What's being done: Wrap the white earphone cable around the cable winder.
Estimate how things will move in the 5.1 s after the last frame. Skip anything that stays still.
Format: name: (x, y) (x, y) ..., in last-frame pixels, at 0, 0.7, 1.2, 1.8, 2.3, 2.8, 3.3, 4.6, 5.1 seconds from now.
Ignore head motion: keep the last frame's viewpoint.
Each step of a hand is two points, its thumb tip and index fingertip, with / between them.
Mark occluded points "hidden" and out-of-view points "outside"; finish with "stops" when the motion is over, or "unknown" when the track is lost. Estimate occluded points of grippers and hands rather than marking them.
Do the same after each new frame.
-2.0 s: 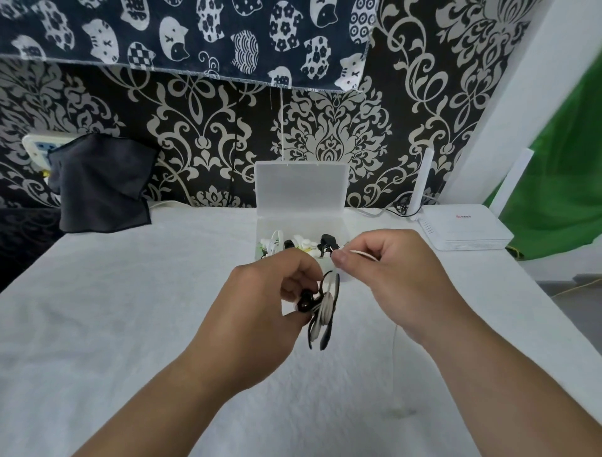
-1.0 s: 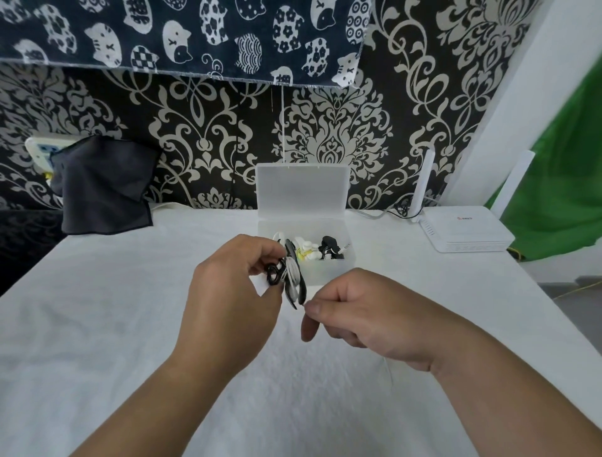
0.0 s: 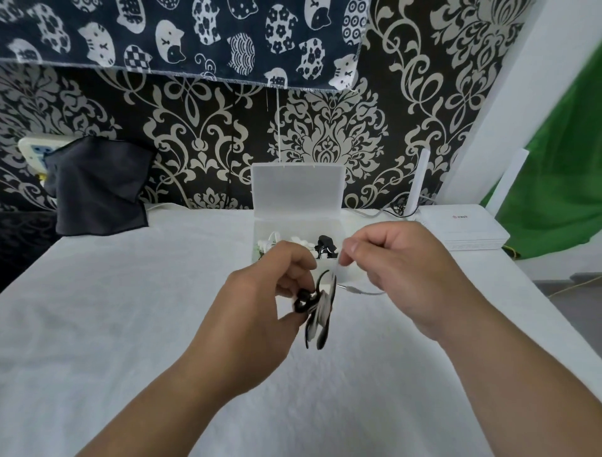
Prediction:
black cable winder: (316, 307) (314, 294) (278, 268) (316, 306) (293, 265) (285, 285) (294, 283) (312, 268) (299, 271)
white earphone cable: (323, 305) (319, 294) (283, 269) (321, 306) (298, 267) (292, 285) (286, 283) (312, 274) (302, 269)
left hand: (307, 310)/(317, 269) (310, 306)/(306, 267) (273, 278)/(280, 249) (304, 307)/(318, 271) (293, 279)/(282, 247) (263, 295)/(289, 267) (291, 291)/(308, 254) (314, 294)/(316, 272) (308, 280)/(316, 263)
right hand: (348, 240)/(345, 265) (328, 268)/(327, 296) (298, 305)/(294, 336) (342, 247)/(347, 276) (311, 284)/(300, 316) (303, 291)/(311, 324) (298, 277)/(324, 306) (341, 244)/(327, 267) (342, 243)/(323, 266)

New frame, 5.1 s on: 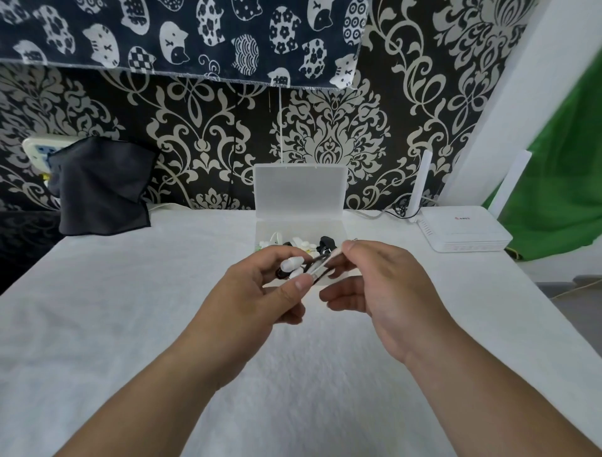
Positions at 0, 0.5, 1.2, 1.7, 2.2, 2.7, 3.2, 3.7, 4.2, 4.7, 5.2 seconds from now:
black cable winder: (301, 271) (298, 278) (285, 276) (297, 272) (291, 273) (295, 270) (304, 280) (306, 280) (311, 278) (313, 286) (309, 279)
white earphone cable: (305, 269) (307, 274) (299, 273) (308, 269) (303, 270) (302, 268) (310, 277) (317, 278) (317, 288) (316, 299) (309, 291)
left hand: (310, 280)/(318, 263) (313, 296)/(312, 269) (310, 283)/(319, 269) (313, 289)/(317, 259) (302, 279)/(319, 260) (298, 279)/(322, 259) (314, 290)/(321, 273) (317, 295)/(320, 244) (319, 302)/(344, 266) (314, 305)/(336, 291) (301, 286)/(323, 282)
right hand: (344, 244)/(325, 267) (345, 233)/(323, 256) (334, 227)/(312, 253) (351, 230)/(330, 252) (346, 230)/(324, 253) (347, 241)/(333, 265) (350, 233)/(333, 257) (346, 243)/(337, 259) (347, 244)/(338, 269) (343, 259)/(350, 287) (340, 244)/(342, 277)

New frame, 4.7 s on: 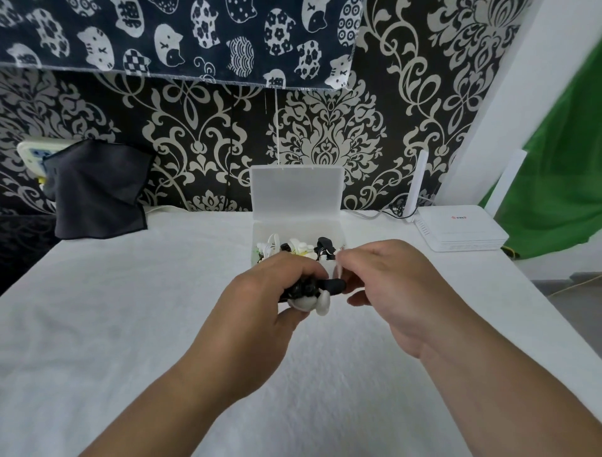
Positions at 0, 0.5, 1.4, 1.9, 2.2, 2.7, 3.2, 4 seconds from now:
black cable winder: (309, 287) (305, 281) (289, 293) (280, 276) (281, 274) (294, 279) (295, 290) (292, 281)
white earphone cable: (313, 301) (306, 293) (297, 304) (279, 269) (280, 272) (300, 270) (301, 282) (300, 267)
left hand: (311, 306)/(333, 293) (298, 287)/(319, 283) (300, 301)/(305, 255) (282, 276)/(292, 263) (288, 270)/(287, 254) (282, 275)/(285, 261) (289, 285)/(301, 258) (290, 280)/(309, 259)
right hand: (339, 260)/(347, 288) (336, 245)/(339, 278) (298, 271)/(286, 276) (299, 261)/(292, 261) (297, 268)/(292, 250) (298, 281)/(296, 254) (296, 292)/(299, 258) (304, 285)/(298, 254)

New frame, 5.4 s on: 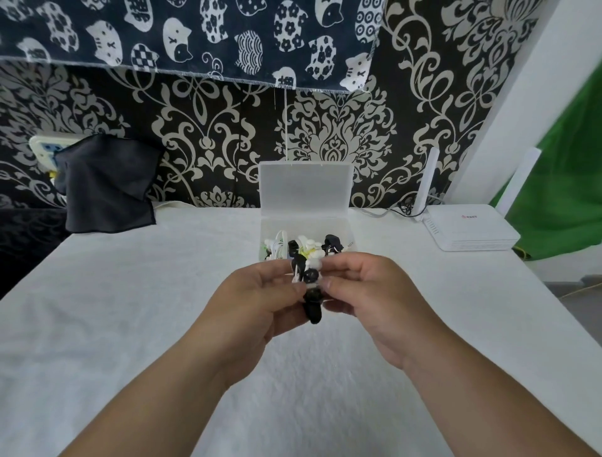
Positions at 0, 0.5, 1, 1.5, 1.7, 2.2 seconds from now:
black cable winder: (309, 285) (291, 274) (323, 240) (328, 242) (328, 242) hidden
white earphone cable: (309, 270) (290, 260) (324, 235) (329, 240) (329, 240) hidden
translucent plastic box with hinged lid: (307, 224) (307, 224) (307, 224) (307, 224) (307, 224) (308, 247)
left hand: (307, 289)/(316, 271) (285, 268)/(280, 267) (257, 259)/(259, 247) (255, 228)/(233, 216) (288, 160)/(252, 144) (323, 269)/(309, 222)
right hand: (319, 281)/(310, 269) (287, 272)/(291, 258) (323, 239)/(325, 229) (369, 255)/(369, 228) (364, 255)/(367, 228) (341, 279)/(340, 224)

